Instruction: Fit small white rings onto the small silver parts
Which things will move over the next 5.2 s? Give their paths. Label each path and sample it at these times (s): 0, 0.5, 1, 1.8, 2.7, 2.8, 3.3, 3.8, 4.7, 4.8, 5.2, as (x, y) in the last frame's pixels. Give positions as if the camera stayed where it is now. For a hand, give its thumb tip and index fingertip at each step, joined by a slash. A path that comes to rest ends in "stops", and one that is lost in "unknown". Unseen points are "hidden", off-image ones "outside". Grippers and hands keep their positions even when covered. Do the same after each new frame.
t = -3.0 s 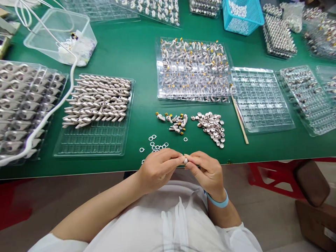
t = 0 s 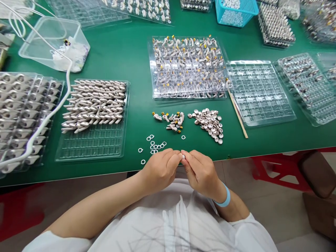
right hand: (186, 162)/(179, 153) (185, 161)/(179, 154) (184, 160)/(177, 157) (184, 161)/(177, 155) (188, 159)/(183, 149) (189, 158)/(183, 149) (190, 158)/(183, 151) (189, 158)/(183, 150) (189, 161)/(185, 154) stops

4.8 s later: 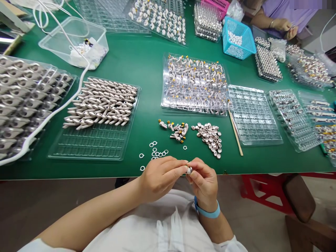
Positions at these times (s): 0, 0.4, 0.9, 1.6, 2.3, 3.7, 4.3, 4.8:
silver part with white ring: (189, 170) (188, 171) (188, 170) (188, 168) (188, 168) (185, 167) (190, 163) (190, 164)
left hand: (179, 173)/(190, 171) (180, 173)/(189, 171) (179, 173)/(188, 170) (180, 172)/(189, 169) (181, 172)/(190, 169) (180, 170)/(186, 170) (182, 168)/(194, 163) (182, 168)/(193, 164)
right hand: (191, 173)/(189, 166) (191, 173)/(188, 166) (190, 173)/(188, 166) (190, 173)/(187, 164) (190, 173)/(187, 164) (187, 173)/(188, 162) (191, 170)/(189, 160) (188, 170)/(185, 158)

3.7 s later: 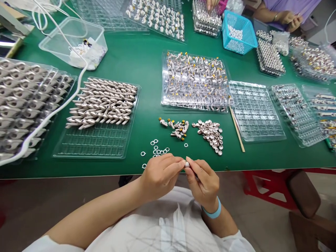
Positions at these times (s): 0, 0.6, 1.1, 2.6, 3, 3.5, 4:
left hand: (182, 167)/(187, 167) (184, 164)/(195, 159) (184, 164)/(194, 161) (180, 169)/(188, 170) stops
right hand: (189, 170)/(189, 158) (192, 167)/(190, 156) (190, 167)/(186, 155) (188, 171)/(182, 166) (188, 171)/(182, 171) (188, 170)/(182, 172) (189, 169)/(184, 166)

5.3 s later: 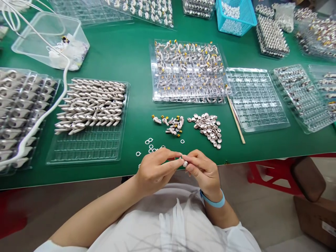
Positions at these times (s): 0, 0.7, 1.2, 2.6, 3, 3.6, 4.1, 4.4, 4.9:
left hand: (176, 163)/(184, 164) (183, 167)/(184, 165) (176, 164)/(183, 163) (179, 166)/(185, 163) (175, 166)/(184, 164) (173, 168)/(187, 162) (175, 167)/(184, 165) (175, 169)/(184, 167) (177, 165)/(189, 161)

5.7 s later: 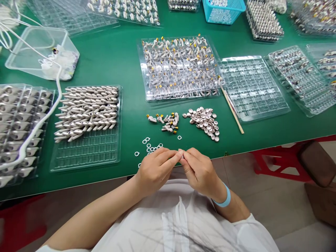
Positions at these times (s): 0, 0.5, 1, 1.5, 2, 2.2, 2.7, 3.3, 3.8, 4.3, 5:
silver part with white ring: (182, 156) (180, 154) (182, 157) (182, 158) (181, 157) (182, 154) (119, 145) (74, 137) (80, 136) stops
left hand: (174, 161)/(185, 155) (173, 160)/(182, 156) (173, 162)/(184, 156) (175, 164)/(186, 159) (176, 163)/(187, 157) (175, 159)/(186, 155) (117, 146)/(121, 145) (75, 140)/(79, 138) (80, 137)/(84, 138) (85, 136)/(77, 137) (160, 138)/(162, 135)
right hand: (184, 161)/(177, 157) (182, 160)/(177, 149) (184, 162)/(180, 164) (183, 163)/(179, 165) (183, 162)/(179, 164) (183, 159)/(178, 159) (194, 148)/(189, 138) (188, 148)/(182, 141) (187, 149)/(181, 141) (187, 149)/(180, 141) (169, 136)/(169, 133)

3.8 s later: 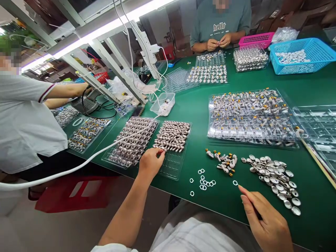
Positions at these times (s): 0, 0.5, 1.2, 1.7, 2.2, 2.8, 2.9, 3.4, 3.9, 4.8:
silver part with yellow tab: hidden hidden (222, 166) (243, 198) (242, 210) (239, 202) (239, 202) (240, 211) (237, 229) (233, 223)
small white ring: hidden hidden hidden (224, 182) (237, 200) (236, 200) (237, 199) (238, 209) (236, 230) (232, 223)
left hand: (163, 152)/(163, 153) (166, 153)/(162, 152) (215, 175)/(218, 173) (222, 185)/(227, 180) (238, 200)/(237, 197) (232, 204)/(238, 200) (231, 203)/(238, 200) (236, 205)/(239, 205) (240, 231)/(234, 227) (233, 214)/(227, 220)
right hand: (244, 201)/(239, 188) (245, 201)/(238, 188) (223, 175)/(224, 173) (245, 201)/(241, 199) (248, 219)/(244, 211) (239, 210)/(236, 195) (240, 207)/(237, 200) (243, 214)/(242, 218) (237, 231)/(237, 231) (235, 224)/(236, 225)

